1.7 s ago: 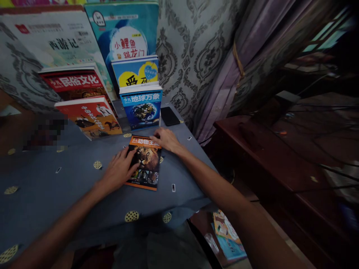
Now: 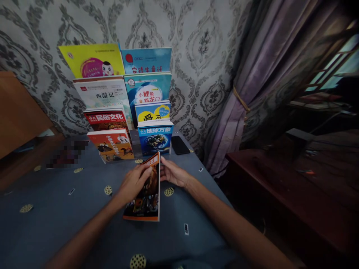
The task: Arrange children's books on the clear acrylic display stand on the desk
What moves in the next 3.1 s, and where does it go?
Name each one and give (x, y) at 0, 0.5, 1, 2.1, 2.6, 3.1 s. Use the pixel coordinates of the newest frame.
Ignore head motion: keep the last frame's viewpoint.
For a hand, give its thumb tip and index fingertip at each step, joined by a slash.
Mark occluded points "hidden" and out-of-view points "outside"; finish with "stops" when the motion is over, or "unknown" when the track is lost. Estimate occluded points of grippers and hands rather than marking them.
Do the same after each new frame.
orange and black animal book with lion cover: (146, 188) (142, 187) (125, 198) (124, 197) (125, 197) (122, 195)
left hand: (151, 168)/(153, 168) (156, 175)/(153, 160) (140, 198)/(147, 189) (151, 182)/(148, 182) (151, 187)/(149, 181) (139, 184)/(142, 176)
right hand: (156, 158)/(153, 164) (152, 172)/(148, 161) (154, 162)/(157, 167) (155, 166)/(155, 173) (154, 171)/(153, 178) (148, 173)/(147, 176)

